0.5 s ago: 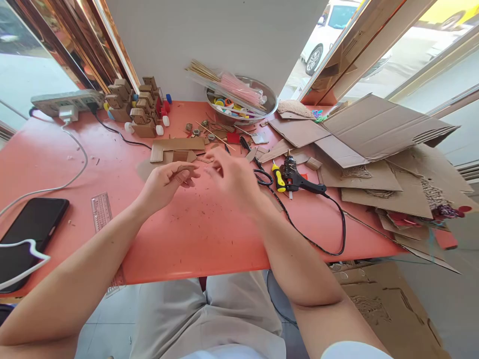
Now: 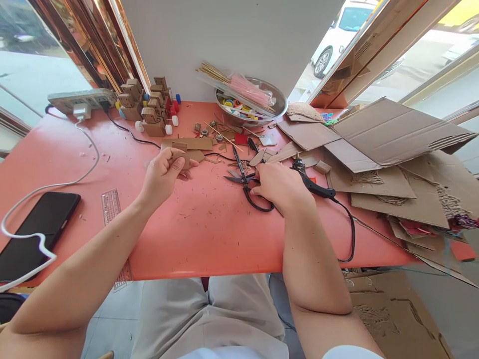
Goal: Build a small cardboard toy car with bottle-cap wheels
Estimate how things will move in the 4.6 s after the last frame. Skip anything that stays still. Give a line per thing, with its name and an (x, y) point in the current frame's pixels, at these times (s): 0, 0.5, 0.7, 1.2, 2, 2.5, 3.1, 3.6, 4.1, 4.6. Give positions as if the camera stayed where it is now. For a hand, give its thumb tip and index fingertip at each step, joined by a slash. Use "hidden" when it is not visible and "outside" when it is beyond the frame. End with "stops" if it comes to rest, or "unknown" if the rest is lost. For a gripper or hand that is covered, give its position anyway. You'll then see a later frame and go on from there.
small brown cardboard piece: (180, 160) (181, 160) (180, 160) (178, 157) (179, 156) (169, 146) (168, 147) (166, 146) (168, 149) (169, 150)
yellow and black screwdriver: (285, 176) (285, 176) (284, 178) (282, 182) (270, 154) (204, 169) (201, 174) (195, 179) stops
left hand: (188, 157)/(182, 158) (188, 155)/(185, 162) (187, 153)/(183, 161) (184, 148)/(183, 156) (181, 152)/(182, 152) (176, 143)/(182, 144) (173, 141)/(182, 145) (170, 141)/(178, 143) (170, 147)/(178, 147) (171, 148)/(179, 146)
right hand: (253, 189)/(254, 185) (217, 188)/(213, 186) (266, 171)/(264, 173) (283, 177)/(272, 175) (270, 164)/(267, 155) (201, 175)/(205, 186) (197, 179)/(202, 187) (190, 175)/(192, 193) (189, 182)/(193, 194) (191, 184)/(194, 191)

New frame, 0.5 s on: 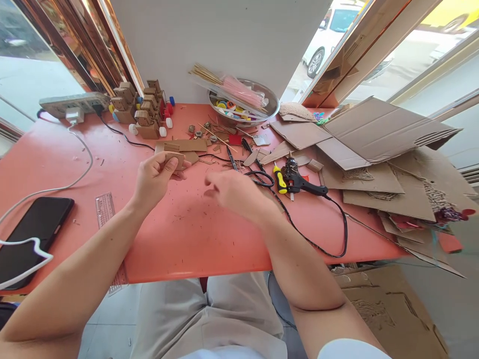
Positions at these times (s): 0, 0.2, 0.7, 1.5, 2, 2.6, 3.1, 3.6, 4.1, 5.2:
small brown cardboard piece: (175, 162) (175, 162) (172, 159) (173, 158) (163, 148) (161, 149) (160, 149) (162, 151) (163, 152) (171, 157)
yellow and black screwdriver: (278, 175) (278, 176) (276, 181) (263, 154) (197, 170) (196, 175) (188, 180) (189, 180) (191, 180) (186, 181)
left hand: (182, 156)/(180, 163) (180, 155)/(177, 162) (178, 150)/(177, 157) (175, 154)/(176, 154) (169, 146)/(176, 146) (167, 144)/(176, 147) (163, 143)/(172, 146) (163, 149)/(172, 149) (165, 150)/(173, 148) (172, 152)/(186, 156)
right hand: (212, 189)/(209, 187) (260, 171)/(258, 173) (276, 176)/(266, 175) (263, 164)/(261, 155) (195, 176)/(200, 187) (192, 181)/(197, 188) (184, 176)/(187, 195) (184, 183)/(188, 195) (186, 185)/(189, 192) (177, 181)/(182, 195)

